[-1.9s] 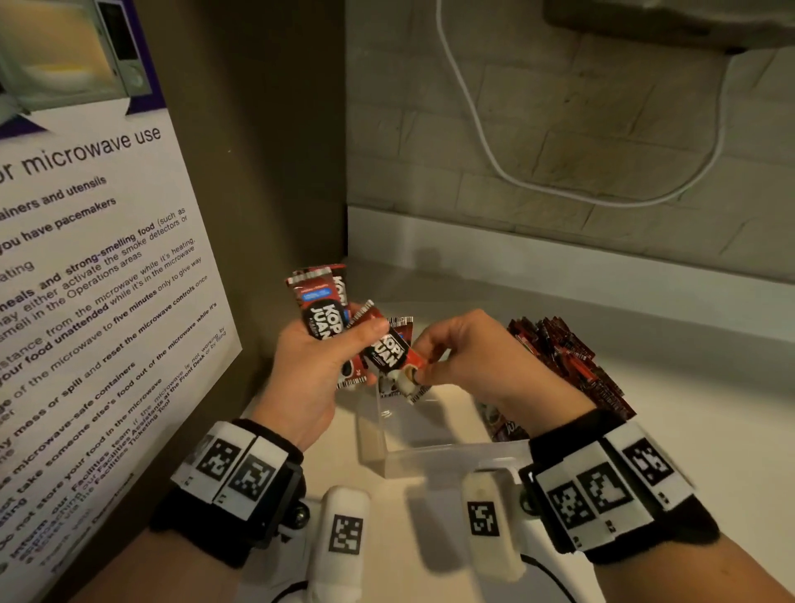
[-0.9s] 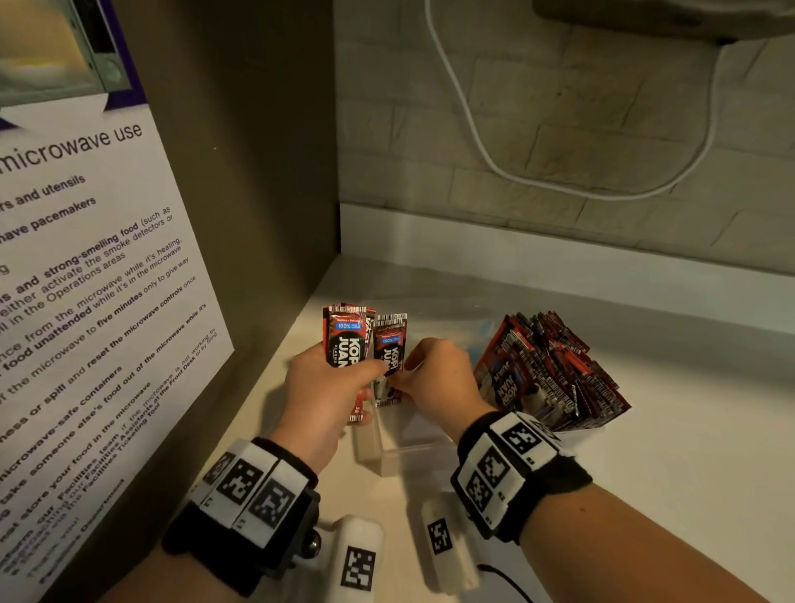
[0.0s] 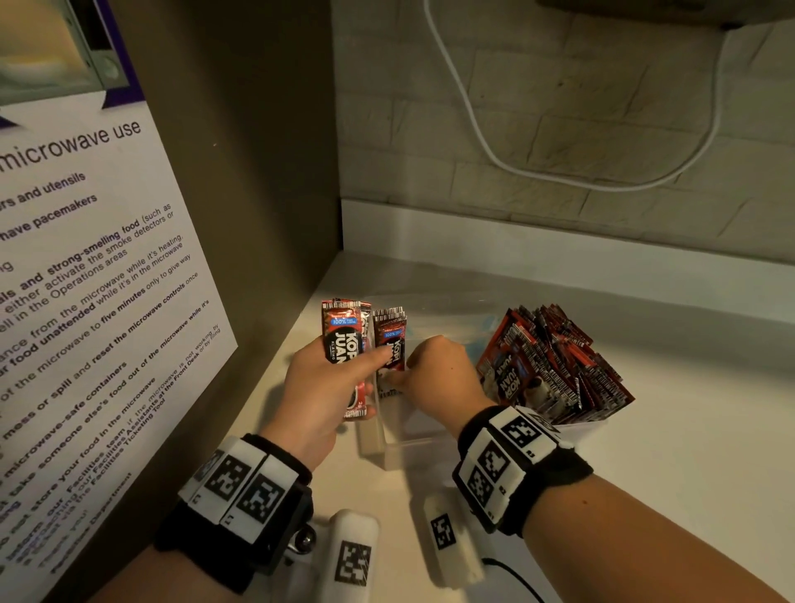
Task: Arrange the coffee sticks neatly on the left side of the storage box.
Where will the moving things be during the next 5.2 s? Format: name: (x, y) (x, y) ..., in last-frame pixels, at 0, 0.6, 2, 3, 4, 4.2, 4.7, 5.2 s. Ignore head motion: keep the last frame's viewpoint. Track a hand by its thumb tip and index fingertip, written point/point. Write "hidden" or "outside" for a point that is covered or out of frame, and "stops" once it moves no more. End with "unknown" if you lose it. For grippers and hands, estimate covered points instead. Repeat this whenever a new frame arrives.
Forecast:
small bunch of red coffee sticks: (347, 351) (325, 308) (373, 333) (321, 330) (332, 300) (336, 294) (330, 325) (362, 339)
red Kopi Juan coffee stick: hidden (366, 327) (400, 345) (391, 357) hidden hidden hidden hidden
red Kopi Juan coffee stick: hidden hidden hidden hidden (389, 345) (387, 346) (400, 370) (393, 359)
left hand: (387, 345)/(377, 338) (373, 308)/(375, 295) (395, 316)/(408, 314) (336, 305)/(353, 311) (385, 307)/(376, 294) (388, 298)/(380, 291) (367, 339)/(359, 331) (391, 338)/(395, 327)
right hand: (386, 374)/(412, 381) (367, 341)/(380, 336) (395, 367)/(397, 373) (417, 357)/(427, 347) (387, 329)/(377, 329) (389, 343)/(392, 342) (406, 378)/(406, 367) (388, 377)/(399, 377)

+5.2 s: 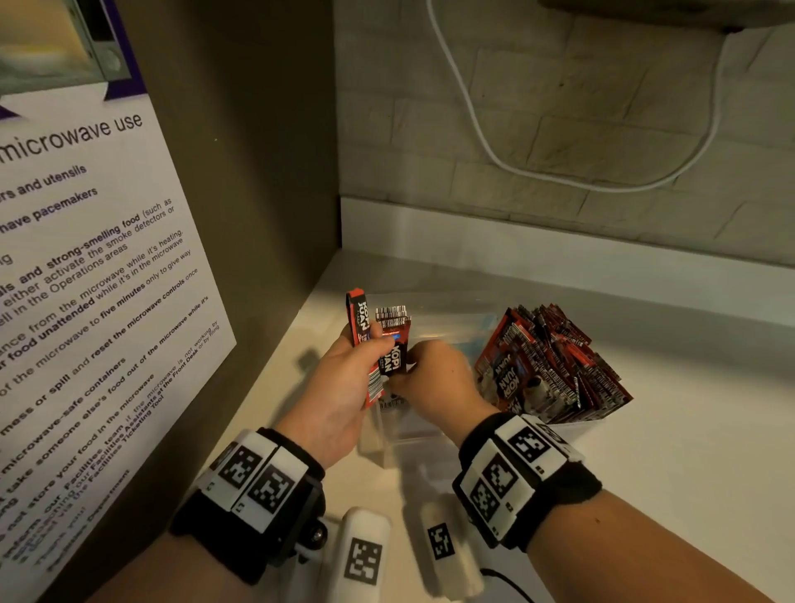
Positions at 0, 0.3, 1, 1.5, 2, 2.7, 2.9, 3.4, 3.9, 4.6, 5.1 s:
small bunch of red coffee sticks: (363, 338) (367, 335) (325, 319) (341, 300) (347, 304) (369, 349) (375, 350) (366, 344) hidden hidden hidden
red Kopi Juan coffee stick: hidden hidden hidden (386, 297) (405, 349) (396, 358) (396, 358) (393, 365) (396, 373) hidden hidden
red Kopi Juan coffee stick: hidden hidden hidden hidden hidden hidden hidden hidden (360, 322) (398, 383) (393, 383)
left hand: (392, 337)/(396, 326) (396, 335)/(401, 322) (345, 290)/(365, 284) (376, 281)/(389, 301) (397, 320)/(387, 305) (394, 370)/(399, 369) (403, 371)/(405, 366) (389, 357)/(391, 362) (361, 319)/(374, 309) (400, 338)/(378, 308) (382, 335)/(385, 317)
right hand: (388, 376)/(399, 377) (390, 370)/(397, 374) (410, 313)/(414, 299) (371, 329)/(381, 317) (409, 371)/(419, 364) (398, 373)/(410, 363) (397, 372)/(395, 376) (395, 379)/(403, 382) (393, 326)/(396, 317) (407, 387)/(412, 387) (392, 427)/(412, 388)

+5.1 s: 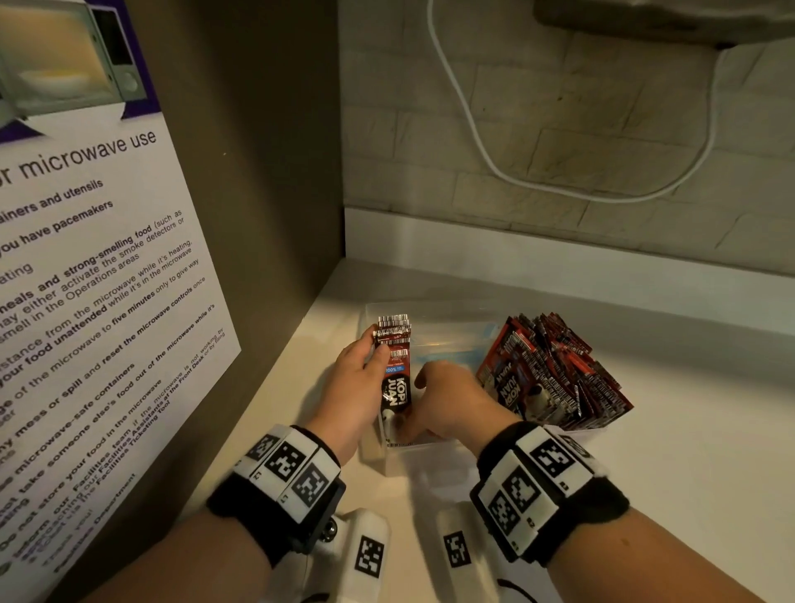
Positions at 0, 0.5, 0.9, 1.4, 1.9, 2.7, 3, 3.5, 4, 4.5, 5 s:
red Kopi Juan coffee stick: (395, 390) (394, 371) (399, 364) (399, 367) (408, 381) stops
thick bunch of red coffee sticks: hidden hidden hidden hidden hidden (519, 367) (516, 365) (503, 357) (489, 355) stops
left hand: (384, 342)/(388, 325) (391, 361)/(385, 321) (377, 353)/(378, 301) (380, 358)/(372, 298) (390, 336)/(378, 259) (545, 421)/(493, 331) (522, 400)/(494, 347) (507, 386)/(511, 360) (497, 372)/(495, 344) (511, 379)/(512, 353) (504, 377)/(508, 355)
right hand: (394, 435)/(413, 396) (394, 390)/(394, 383) (387, 386)/(393, 380) (390, 392)/(401, 396) (439, 349)/(454, 311) (537, 456)/(500, 314) (518, 436)/(501, 307) (520, 412)/(506, 305) (514, 383)/(515, 301) (513, 415)/(516, 300) (523, 416)/(520, 307)

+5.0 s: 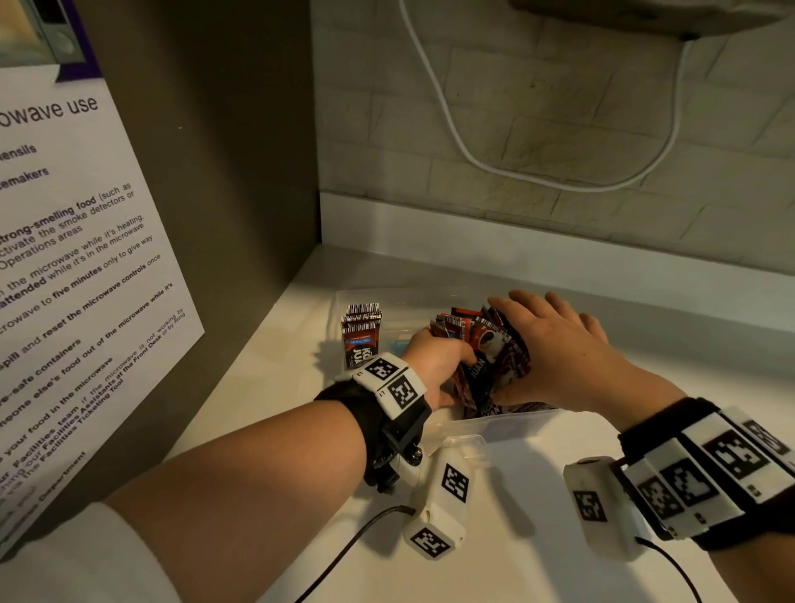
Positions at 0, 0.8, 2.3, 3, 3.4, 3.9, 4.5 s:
thick bunch of red coffee sticks: (457, 343) (454, 340) (433, 298) (388, 279) (330, 298) (285, 299) (281, 331)
red Kopi Juan coffee stick: hidden hidden hidden hidden (381, 288) (398, 299) (364, 374)
left hand: (470, 360)/(475, 339) (468, 359)/(462, 336) (462, 296)/(468, 290) (420, 260)/(428, 262) (393, 299)/(401, 289) (338, 292)/(324, 281) (325, 309)/(316, 316)
right hand: (485, 397)/(486, 291) (479, 378)/(501, 283) (439, 349)/(445, 273) (399, 328)/(411, 294) (388, 302)/(393, 293) (402, 319)/(406, 317) (375, 388)/(379, 382)

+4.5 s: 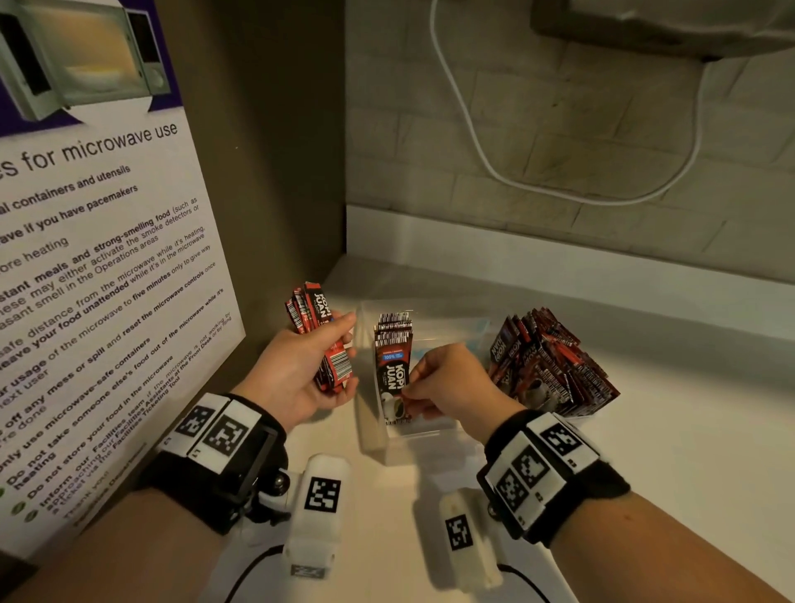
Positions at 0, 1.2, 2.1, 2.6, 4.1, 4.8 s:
thick bunch of red coffee sticks: (319, 336) (342, 288) (301, 307) (334, 302) (322, 319) (365, 358)
red Kopi Juan coffee stick: hidden (401, 355) (400, 389) (397, 396) (397, 396) hidden
red Kopi Juan coffee stick: hidden (354, 291) (370, 289) (377, 288) (427, 344) (398, 393)
left hand: (360, 315)/(352, 322) (399, 294)/(385, 271) (330, 296)/(328, 291) (387, 301)/(381, 290) (373, 309)/(354, 308) (406, 357)/(402, 342)
right hand: (403, 392)/(409, 386) (392, 336)/(375, 332) (409, 391)/(417, 390) (424, 290)/(428, 307) (424, 347)/(424, 340) (393, 426)/(391, 403)

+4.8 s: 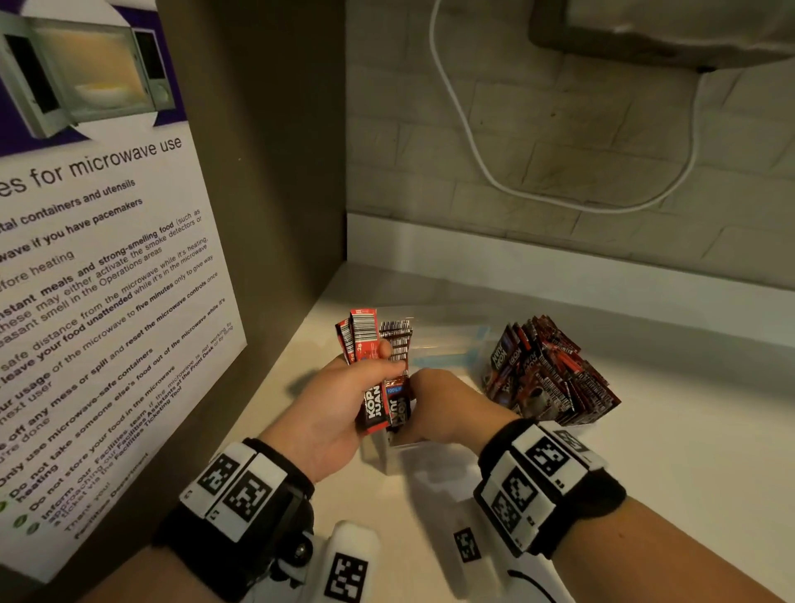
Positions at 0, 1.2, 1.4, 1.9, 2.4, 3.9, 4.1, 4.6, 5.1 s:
thick bunch of red coffee sticks: (366, 367) (325, 336) (326, 330) (351, 341) (330, 322) (354, 333) (350, 329) (329, 314) (333, 370)
red Kopi Juan coffee stick: hidden hidden hidden (417, 321) (408, 343) (398, 411) (398, 411) (398, 411) hidden
red Kopi Juan coffee stick: hidden hidden hidden hidden hidden (386, 344) (394, 340) (404, 328) (408, 400)
left hand: (407, 366)/(403, 351) (365, 321)/(353, 315) (356, 302)/(366, 303) (383, 290)/(400, 318) (388, 309)/(365, 291) (404, 319)/(401, 308) (389, 301)/(395, 311) (388, 305)/(369, 287) (353, 337)/(358, 344)
right hand: (394, 435)/(392, 411) (388, 416)/(411, 371) (413, 337)/(424, 310) (412, 342)/(419, 328) (415, 338)/(417, 321) (398, 346)/(404, 328) (401, 346)/(406, 334) (415, 327)/(416, 309) (414, 407)/(422, 403)

